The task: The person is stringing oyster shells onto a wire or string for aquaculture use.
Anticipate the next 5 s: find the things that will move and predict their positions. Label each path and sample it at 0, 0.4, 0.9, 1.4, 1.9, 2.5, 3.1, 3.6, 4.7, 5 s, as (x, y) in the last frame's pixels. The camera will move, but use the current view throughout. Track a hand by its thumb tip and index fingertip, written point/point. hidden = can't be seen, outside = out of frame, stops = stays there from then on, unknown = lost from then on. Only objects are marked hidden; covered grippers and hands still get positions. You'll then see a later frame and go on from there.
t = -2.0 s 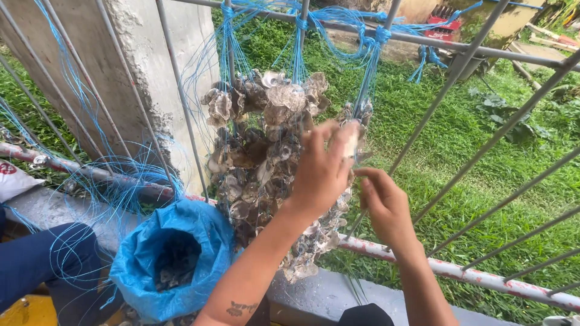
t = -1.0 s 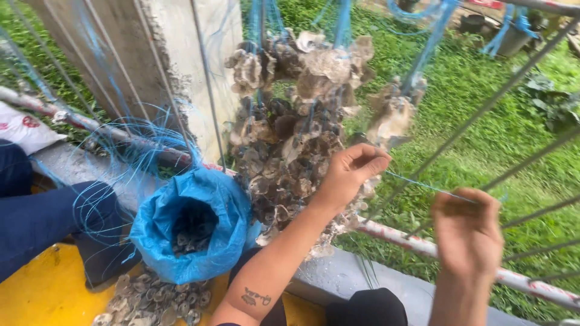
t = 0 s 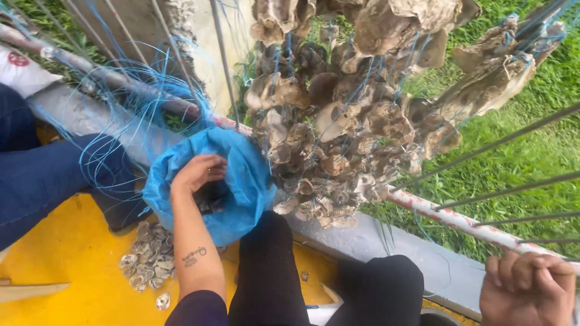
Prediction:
thin blue string: (471, 240) (466, 259) (462, 251) (463, 253) (461, 254) (485, 235) (512, 242) (489, 253) (476, 253) (462, 247)
pale oblong oyster shell: hidden hidden hidden hidden hidden (192, 187) (335, 165) (424, 199) (443, 207) (438, 214)
left hand: (218, 159)/(224, 161) (212, 187)/(218, 189) (209, 179)/(203, 178) (213, 182)/(203, 180) (210, 183)/(207, 186) (181, 190)/(177, 188) (314, 170)/(309, 172) (417, 191)/(421, 189) (424, 197)/(425, 197) (422, 201)/(420, 202)
right hand: (543, 282)/(536, 281) (578, 299)/(570, 294) (565, 299)/(557, 292) (550, 295)/(539, 292) (552, 300)/(542, 298) (535, 282)/(524, 262) (522, 294)/(512, 278) (510, 298)/(503, 289) (491, 286)/(491, 276) (470, 271)/(470, 262)

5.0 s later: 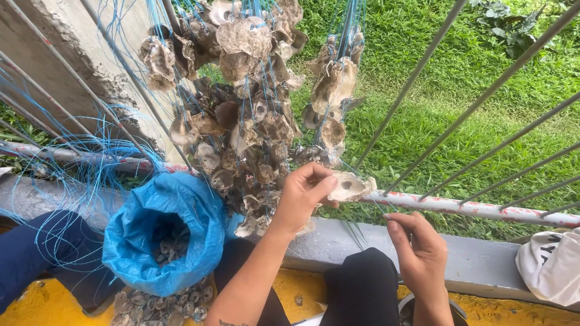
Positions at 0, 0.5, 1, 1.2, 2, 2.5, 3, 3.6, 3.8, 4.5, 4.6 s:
thin blue string: (381, 208) (367, 201) (339, 196) (338, 196) (388, 211) (385, 191) (371, 198) (360, 192) (362, 192) (399, 148) (387, 126)
pale oblong oyster shell: (350, 187) (352, 203) (344, 205) (341, 211) (344, 226) (328, 192) (344, 208) (342, 167) (346, 164) (342, 166) (341, 167)
left hand: (334, 180)/(334, 182) (339, 196)/(340, 194) (343, 207)/(342, 189) (355, 219)/(350, 189) (350, 232)/(350, 216) (332, 184)/(324, 172) (349, 205)/(342, 192) (346, 167)/(342, 151) (350, 158)/(342, 143) (345, 165)/(338, 145) (344, 164)/(335, 145)
right hand: (392, 225)/(390, 219) (384, 212)/(380, 186) (358, 207)/(353, 207) (356, 206)/(351, 207) (481, 200)/(465, 204) (528, 209)/(507, 203) (361, 208)/(353, 197) (387, 205)/(379, 198) (388, 207)/(391, 188) (402, 169)/(401, 157) (391, 152)/(393, 139)

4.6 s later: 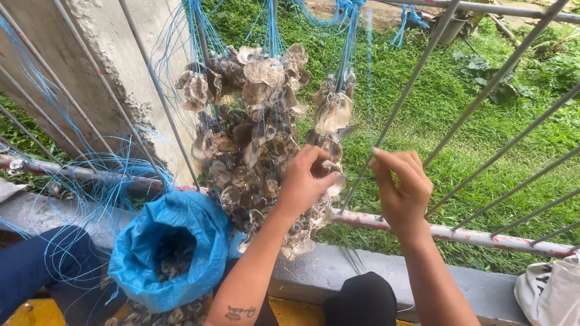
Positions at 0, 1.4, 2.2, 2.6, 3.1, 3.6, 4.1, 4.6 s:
thin blue string: (371, 140) (344, 147) (339, 190) (333, 195) (339, 209) (337, 219) (343, 224) (340, 228)
pale oblong oyster shell: (333, 178) (339, 182) (336, 172) (336, 172) (343, 175) (342, 176) (342, 177) (344, 183)
left hand: (337, 176)/(329, 160) (344, 179)/(337, 159) (341, 171)/(336, 155) (343, 172)/(335, 154) (349, 175)/(339, 157) (344, 176)/(339, 157) (346, 175)/(338, 157) (345, 179)/(340, 161)
right hand: (375, 162)/(375, 151) (344, 155)/(342, 155) (340, 210)/(338, 209) (337, 232)/(328, 217) (336, 252)/(332, 252) (348, 259)/(342, 258) (351, 277)/(337, 260) (333, 283)/(331, 283)

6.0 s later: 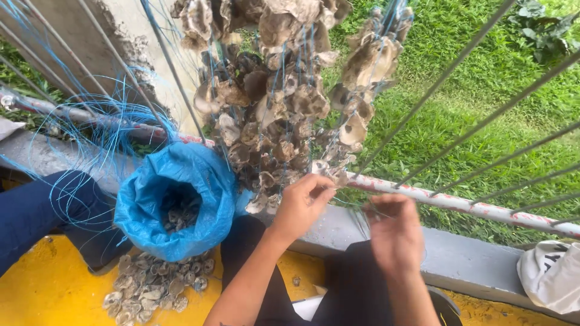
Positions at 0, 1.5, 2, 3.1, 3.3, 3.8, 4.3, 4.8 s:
thin blue string: (349, 197) (382, 198) (388, 192) (394, 201) (396, 202) (395, 201) (391, 196) (380, 214)
left hand: (334, 193)/(332, 184) (200, 196)/(192, 190) (208, 177)/(199, 167) (198, 179)/(188, 164) (199, 185)/(186, 170) (195, 193)/(177, 184) (187, 190)/(181, 190) (169, 205)/(164, 207)
right hand: (412, 203)/(397, 200) (402, 207)/(395, 201) (396, 205)/(390, 200) (403, 214)/(395, 208) (402, 217)/(395, 211) (401, 215)/(393, 211) (396, 211)/(387, 205) (405, 216)/(404, 208)

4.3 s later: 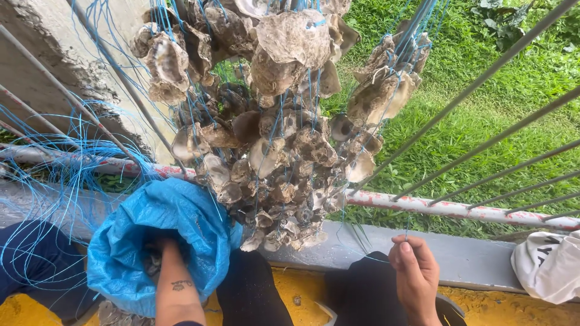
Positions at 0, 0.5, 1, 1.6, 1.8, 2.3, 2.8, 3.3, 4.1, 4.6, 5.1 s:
thin blue string: (399, 231) (390, 253) (385, 258) (391, 242) (391, 247) (390, 251) (373, 249) (383, 255) (368, 252) (391, 247) (375, 242)
small rough oyster shell: hidden (158, 254) (298, 226) (352, 229) (355, 235) (350, 240) (363, 256) (365, 261) (358, 259) (343, 237) (342, 237)
left hand: (168, 224)/(160, 225) (151, 266)/(146, 270) (288, 235)/(281, 236) (340, 234)/(339, 219) (347, 235)/(351, 226) (342, 239)/(346, 229) (350, 248)/(351, 237) (354, 254)/(354, 244) (380, 264)/(374, 252) (350, 236)/(346, 225) (350, 235)/(343, 227)
right hand: (406, 247)/(396, 241) (417, 255)/(416, 246) (400, 266)/(395, 257) (412, 254)/(408, 248) (413, 259)/(409, 253) (411, 263)/(408, 257) (388, 260)/(385, 257) (387, 265)/(378, 246) (375, 258)/(371, 250) (447, 257)/(442, 252) (403, 257)/(401, 236)

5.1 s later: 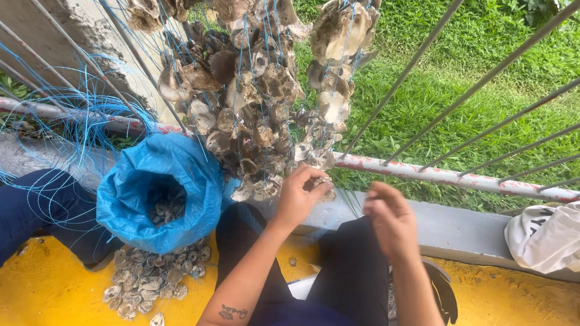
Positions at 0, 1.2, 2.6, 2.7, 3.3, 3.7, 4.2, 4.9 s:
thin blue string: (353, 192) (346, 164) (328, 152) (327, 154) (330, 158) (328, 160) (331, 158) (337, 182)
small rough oyster shell: (323, 187) (321, 148) (316, 163) (316, 166) (320, 169) (317, 172) (321, 171) (326, 171)
left hand: (331, 186)/(324, 178) (329, 146)/(321, 132) (324, 175)/(326, 166) (325, 173)/(325, 166) (328, 173)/(324, 162) (326, 174)/(323, 163) (330, 177)/(326, 165) (334, 176)/(333, 165)
right hand: (378, 205)/(378, 187) (345, 173)/(342, 175) (338, 165)/(328, 152) (337, 167)/(327, 155) (337, 169)/(331, 160) (330, 172)/(321, 169) (337, 173)/(335, 170) (338, 208)/(333, 205)

